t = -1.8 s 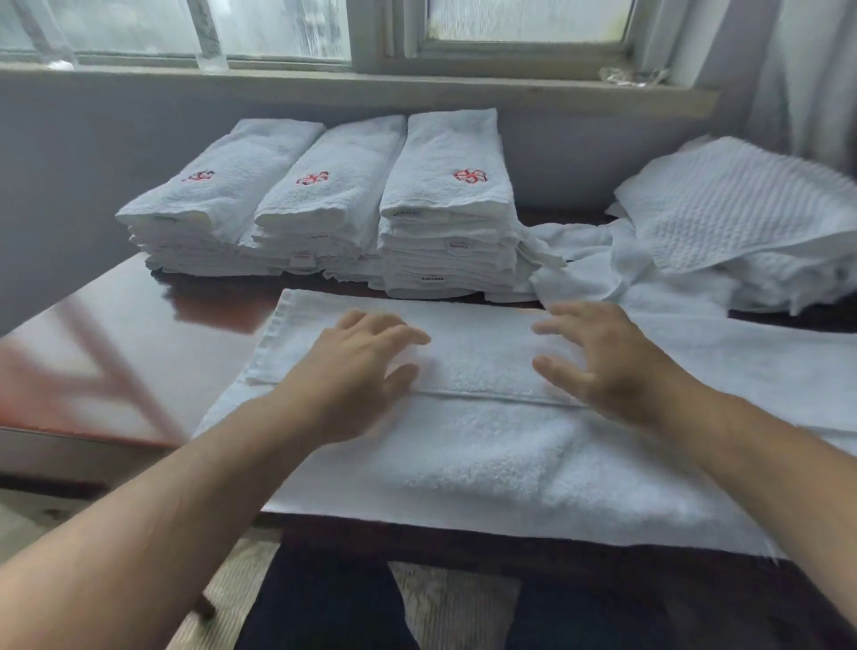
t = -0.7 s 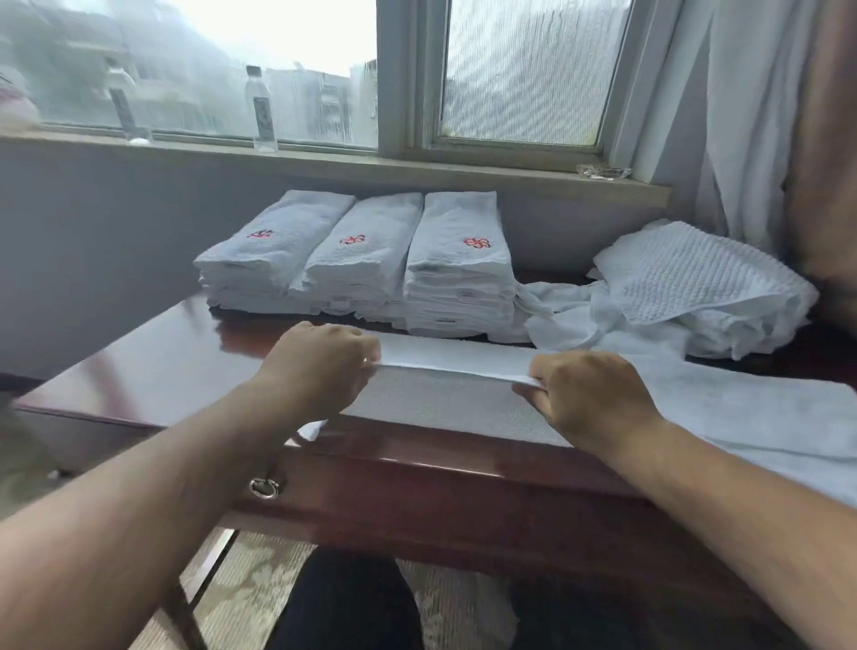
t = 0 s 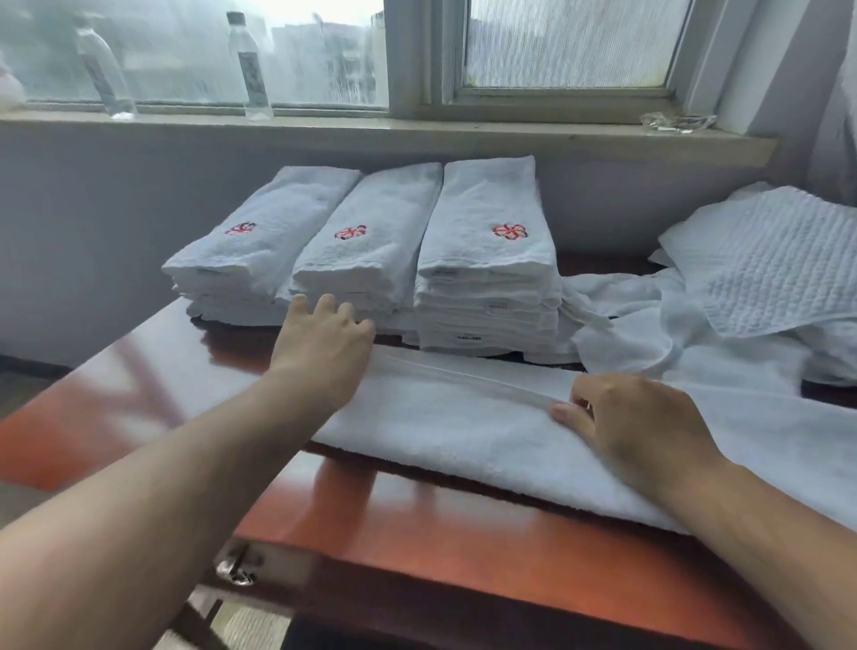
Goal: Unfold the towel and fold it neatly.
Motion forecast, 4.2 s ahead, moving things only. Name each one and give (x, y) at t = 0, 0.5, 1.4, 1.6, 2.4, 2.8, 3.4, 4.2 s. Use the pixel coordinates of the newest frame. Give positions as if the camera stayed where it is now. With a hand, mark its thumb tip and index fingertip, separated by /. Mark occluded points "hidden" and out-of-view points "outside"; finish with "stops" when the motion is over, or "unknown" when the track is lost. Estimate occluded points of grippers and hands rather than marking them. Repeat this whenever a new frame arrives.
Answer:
white towel with red flower logo: (549, 442) (660, 463) (721, 473) (700, 463) (623, 452) (603, 437) (627, 424) (567, 409)
left hand: (342, 350)/(360, 333) (650, 463)/(651, 411) (823, 398)/(770, 399) (801, 399)/(745, 392) (596, 393)/(552, 398) (578, 371)/(536, 360) (397, 367)/(417, 350) (352, 368)/(309, 379)
right hand: (550, 399)/(588, 412) (778, 514)/(797, 446) outside outside (685, 404)/(682, 377) (662, 385)/(681, 390) (494, 422)/(491, 426) (447, 395)/(445, 406)

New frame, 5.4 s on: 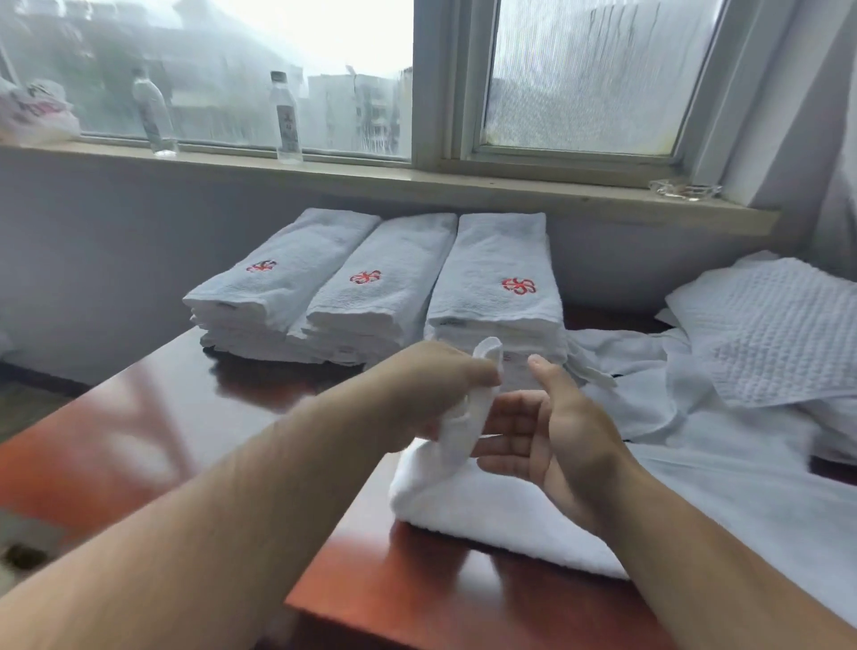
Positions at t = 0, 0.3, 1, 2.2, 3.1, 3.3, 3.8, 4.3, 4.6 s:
white towel with red flower logo: (643, 503) (672, 512) (729, 481) outside outside outside (855, 576) outside (742, 621)
left hand: (501, 367)/(494, 389) (480, 370)/(507, 418) (606, 400)/(622, 364) outside outside/(842, 478) outside/(839, 477) (736, 524)/(771, 501) (608, 570)/(642, 551) outside/(568, 571)
right hand: (525, 356)/(473, 413) (536, 395)/(487, 422) (831, 414)/(795, 403) outside outside outside outside (679, 582)/(670, 574) outside/(589, 572)

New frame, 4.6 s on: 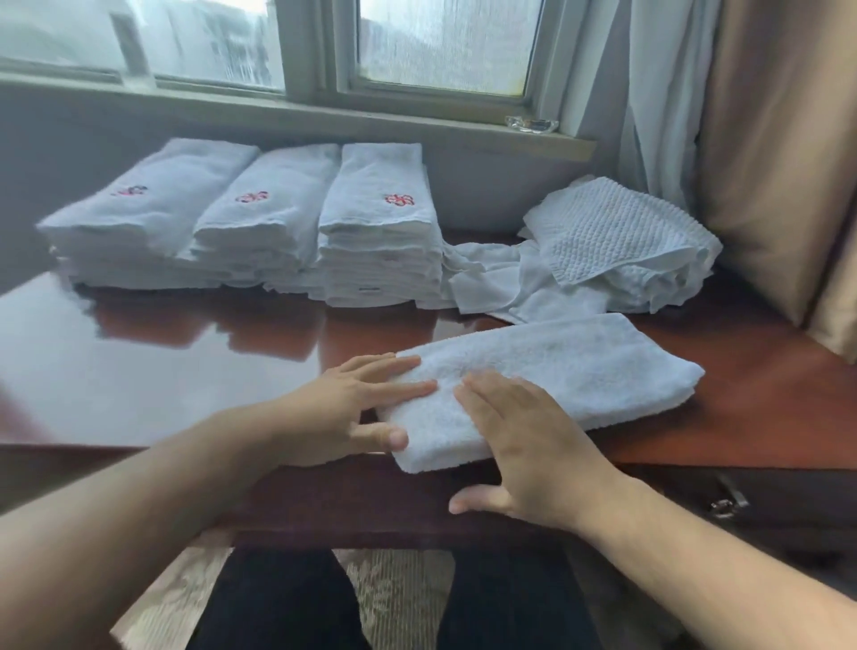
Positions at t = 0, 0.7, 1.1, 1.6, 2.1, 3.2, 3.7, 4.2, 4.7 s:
white towel with red flower logo: (542, 375) (448, 360) (403, 263) (313, 208) (235, 196) (173, 188) (181, 180) (183, 187) (174, 176)
left hand: (413, 441)/(441, 382) (359, 353)/(351, 325) (278, 150)/(255, 95) (255, 247)/(288, 251) (174, 203)/(202, 209) (102, 166)/(99, 191) (183, 176)/(139, 163) (176, 182)/(133, 160) (182, 189)/(133, 167)
right hand: (449, 499)/(459, 388) (428, 378)/(432, 356) (403, 166)/(408, 158) (327, 49)/(325, 56) (253, 83)/(253, 82) (229, 136)/(236, 156) (202, 131)/(203, 127) (193, 147)/(205, 145) (207, 153)/(219, 148)

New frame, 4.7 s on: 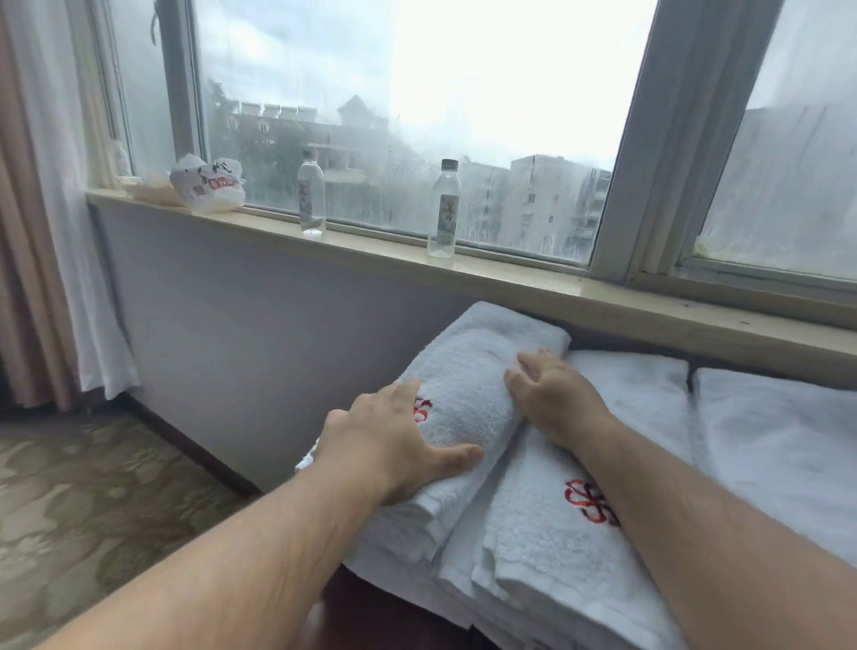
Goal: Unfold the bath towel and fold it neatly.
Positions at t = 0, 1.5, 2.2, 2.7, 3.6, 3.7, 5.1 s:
white towel with red flower logo: (462, 389) (473, 429) stops

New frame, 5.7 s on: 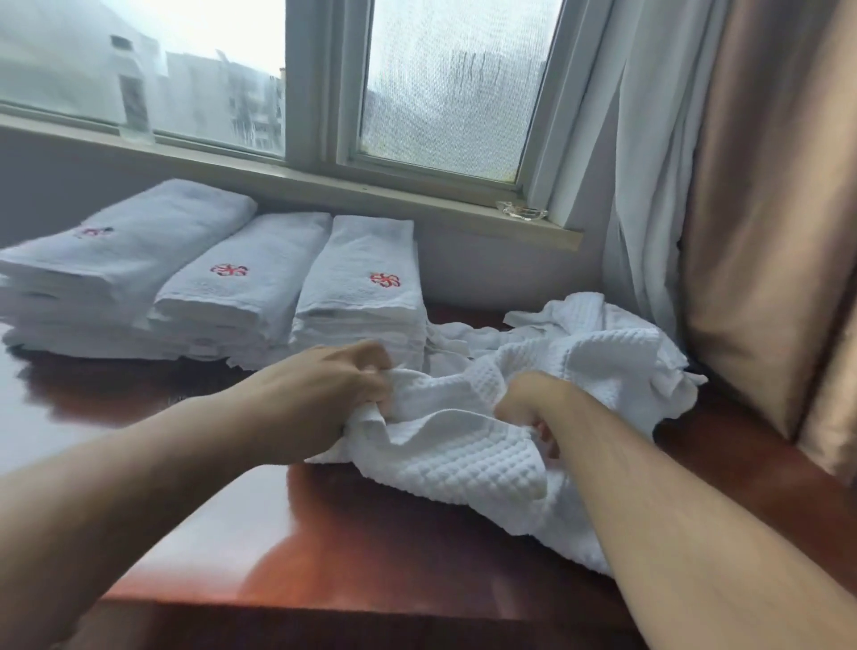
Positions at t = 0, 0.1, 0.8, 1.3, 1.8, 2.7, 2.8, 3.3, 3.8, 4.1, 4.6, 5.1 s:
white waffle-textured bath towel: (482, 449) (478, 439) (449, 450) (416, 458) (411, 503) (389, 487) (397, 485) (363, 500) (393, 533) (404, 548) (396, 526) (405, 538)
left hand: (337, 409)/(374, 418) (323, 383)/(372, 387) (222, 393)/(256, 391) (160, 418)/(203, 436) (299, 395)/(275, 410) (272, 513)/(274, 474) (302, 435)/(290, 424) (277, 462)/(236, 421) (458, 495)/(425, 428) (439, 538)/(416, 421) (429, 481)/(407, 445) (393, 565)/(421, 453)
right hand: (505, 420)/(519, 428) (519, 377)/(521, 390) (417, 423)/(416, 360) (374, 408)/(435, 412) (384, 463)/(425, 474) (428, 356)/(438, 348) (430, 375)/(421, 366) (386, 369)/(376, 367) (548, 446)/(584, 451) (558, 551)/(549, 505) (511, 432)/(577, 477) (515, 480)/(543, 462)

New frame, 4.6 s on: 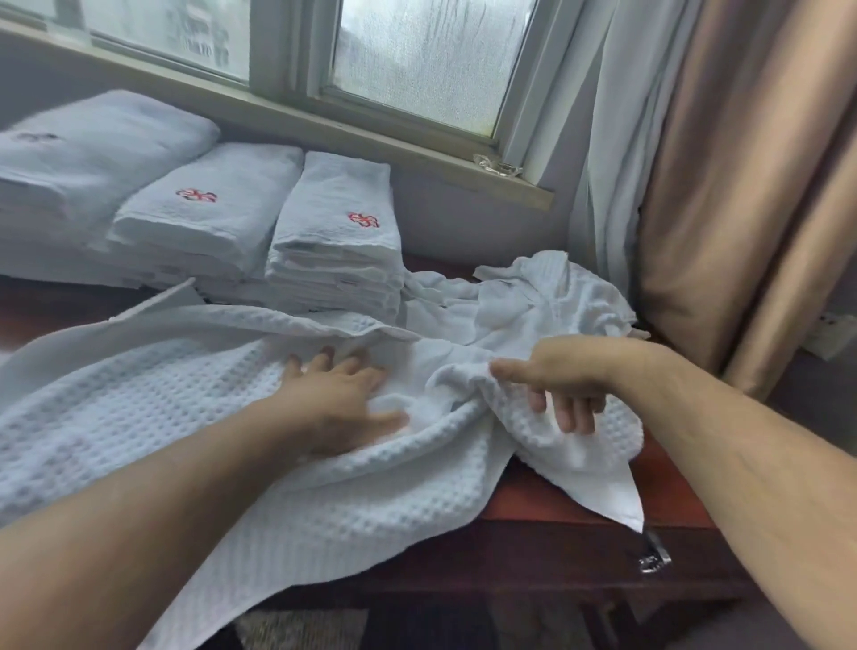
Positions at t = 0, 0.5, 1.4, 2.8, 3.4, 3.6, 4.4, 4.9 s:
white waffle-textured bath towel: (375, 449) (384, 459) (398, 456) (415, 447) (391, 463) (365, 471) (328, 456) (395, 461)
left hand: (409, 408)/(383, 381) (375, 478)/(398, 387) (424, 451)/(403, 349) (407, 428)/(410, 376) (336, 394)/(318, 368) (179, 361)/(176, 350) (81, 316)/(74, 307) (453, 372)/(463, 345)
right hand: (486, 365)/(540, 407) (488, 407)/(509, 397) (514, 366)/(532, 364) (532, 378)/(559, 372) (494, 380)/(508, 383) (331, 372)/(332, 372) (238, 389)/(226, 361) (533, 370)/(545, 366)

